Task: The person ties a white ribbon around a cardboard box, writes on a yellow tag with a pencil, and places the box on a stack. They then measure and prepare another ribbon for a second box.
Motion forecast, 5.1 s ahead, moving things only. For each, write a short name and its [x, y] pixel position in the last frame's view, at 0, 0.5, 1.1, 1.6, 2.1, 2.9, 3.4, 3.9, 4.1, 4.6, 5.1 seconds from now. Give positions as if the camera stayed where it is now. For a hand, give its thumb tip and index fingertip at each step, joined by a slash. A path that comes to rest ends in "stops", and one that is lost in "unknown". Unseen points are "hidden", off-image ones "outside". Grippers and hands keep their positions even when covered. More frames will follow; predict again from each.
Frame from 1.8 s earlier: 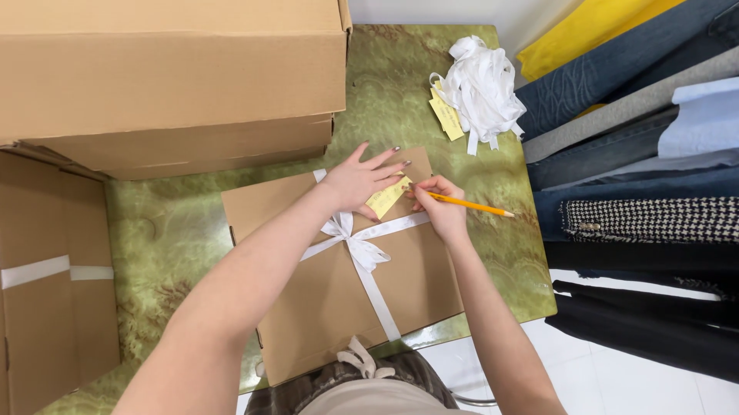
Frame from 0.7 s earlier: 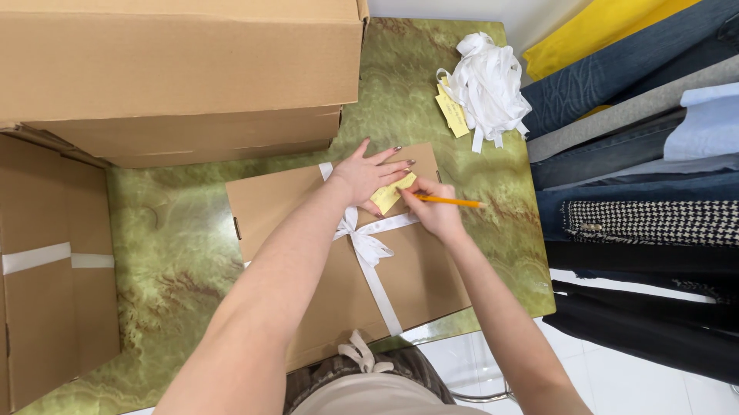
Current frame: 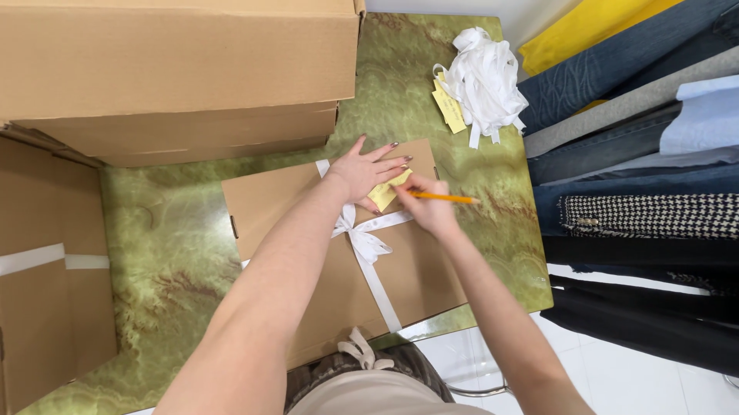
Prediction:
yellow pencil: [438, 196] [435, 194] [435, 202] [435, 201] [432, 206] [438, 196] [452, 179] [451, 191] [451, 188] [456, 179] [457, 176]
right hand: [398, 190]/[398, 193] [398, 185]/[401, 189] [394, 196]/[394, 198] [399, 191]/[400, 194] [391, 200]/[392, 205] [400, 189]/[400, 192] [412, 171]/[412, 176] [410, 177]/[410, 182] [407, 181]/[408, 185] [415, 171]/[416, 175] [418, 165]/[417, 170]

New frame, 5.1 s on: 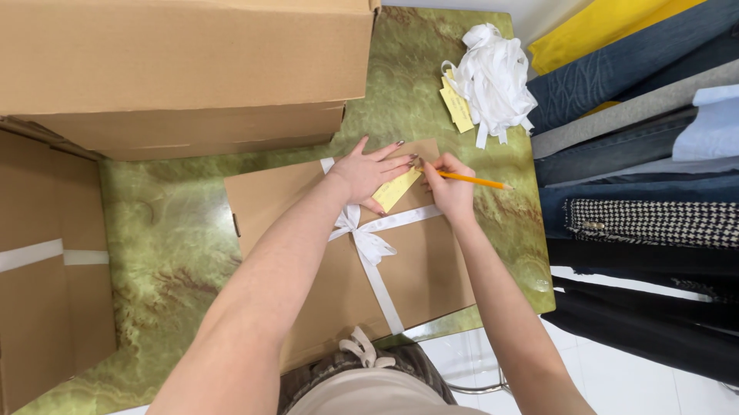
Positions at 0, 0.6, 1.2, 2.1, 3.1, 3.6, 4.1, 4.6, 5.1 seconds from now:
yellow pencil: [466, 179] [454, 202] [518, 177] [475, 164] [480, 160] [448, 171] [421, 174] [465, 157] [500, 157]
left hand: [384, 216]/[405, 168] [384, 218]/[405, 169] [382, 225]/[375, 172] [377, 250]/[375, 216] stops
right hand: [426, 166]/[425, 172] [414, 181]/[414, 187] [492, 152]/[469, 170] [455, 149]/[431, 146] [455, 143]/[433, 139] [411, 158]/[393, 164] [407, 163]/[370, 176] [446, 146]/[431, 147] [481, 144]/[460, 135]

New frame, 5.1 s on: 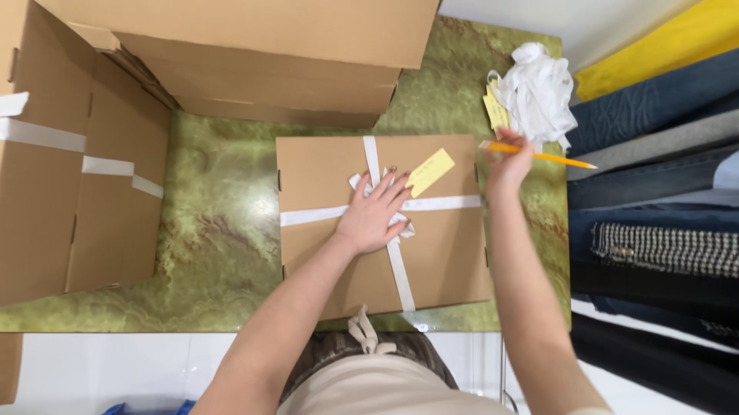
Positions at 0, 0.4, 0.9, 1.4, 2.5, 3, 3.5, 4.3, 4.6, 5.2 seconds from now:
yellow pencil: [538, 156] [529, 159] [511, 148] [507, 160] [478, 169] [476, 177] [474, 177] [464, 181] stops
right hand: [521, 140]/[503, 130] [511, 142]/[501, 134] [497, 162]/[502, 141] [520, 157]/[504, 131] [435, 152]/[435, 169] [429, 160]/[426, 160] [428, 157]/[427, 176] [419, 165]/[428, 184] stops

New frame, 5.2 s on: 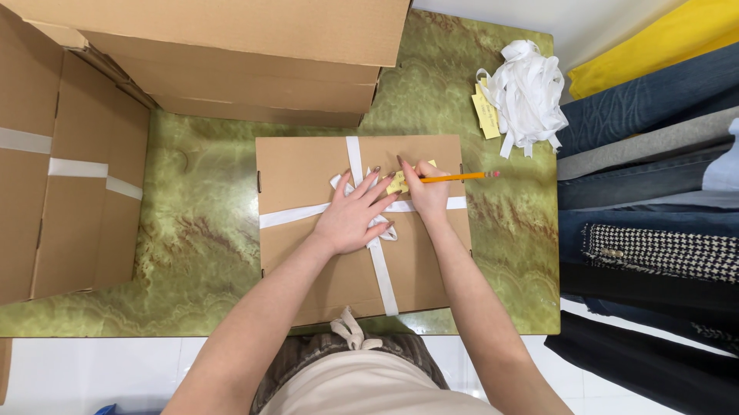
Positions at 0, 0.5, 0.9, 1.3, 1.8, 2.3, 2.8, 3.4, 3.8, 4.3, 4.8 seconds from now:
right hand: [404, 165]/[415, 186] [406, 164]/[416, 187] [408, 163]/[417, 186] [407, 163]/[416, 186] [413, 164]/[420, 186] [411, 161]/[420, 186] [415, 159]/[421, 184] [415, 159]/[421, 184] [418, 159]/[422, 184] [416, 157]/[421, 182] [423, 160]/[425, 185]

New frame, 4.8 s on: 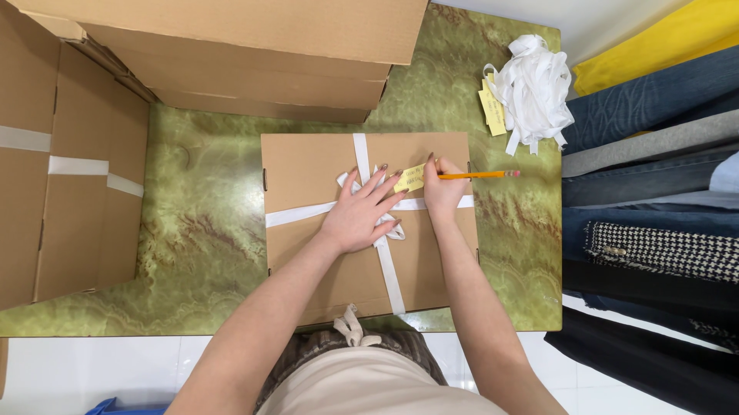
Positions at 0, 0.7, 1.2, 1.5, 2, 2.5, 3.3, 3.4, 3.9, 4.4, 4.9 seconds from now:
yellow paper tag: [412, 178] [415, 177] [419, 174] [424, 174] [424, 174] [424, 174] [415, 174] [414, 175] [418, 185] [415, 195] [419, 197]
yellow pencil: [473, 175] [478, 177] [498, 169] [543, 161] [487, 151] stops
left hand: [396, 223]/[403, 195] [396, 222]/[403, 195] [397, 222]/[402, 196] [398, 222]/[405, 195] [402, 221]/[408, 194] [401, 217]/[407, 191] [397, 219]/[403, 191] [397, 219]/[404, 190] [398, 219]/[402, 189] [396, 217]/[398, 184] [395, 212]/[395, 181]
right hand: [431, 157]/[432, 183] [430, 154]/[435, 181] [449, 147]/[449, 172] [505, 148]/[496, 168] [483, 169]/[490, 176] [487, 167]/[499, 172] [424, 177]/[422, 160] [423, 177]/[422, 163] [424, 188]/[423, 180] [425, 197]/[422, 190] [446, 182]/[462, 151]

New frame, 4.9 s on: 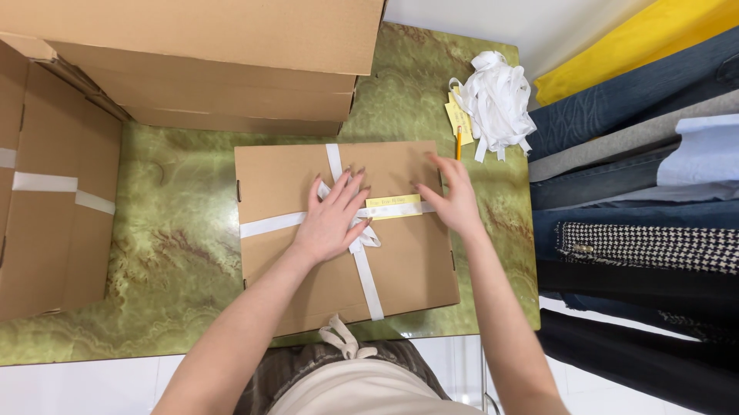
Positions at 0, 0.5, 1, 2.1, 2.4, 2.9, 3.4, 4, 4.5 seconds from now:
cardboard box tied with white ribbon: [346, 234] [346, 234] [343, 238] [268, 410] outside outside hidden outside outside
yellow paper tag: [394, 206] [394, 206] [394, 206] [354, 332] [356, 398] outside hidden outside outside
left hand: [368, 221]/[367, 191] [266, 246]/[212, 224] [261, 271]/[226, 238] outside/[116, 406] outside unknown
right hand: [416, 190]/[429, 160] [418, 242]/[460, 206] [429, 244]/[446, 217] outside/[401, 370] outside outside outside outside outside

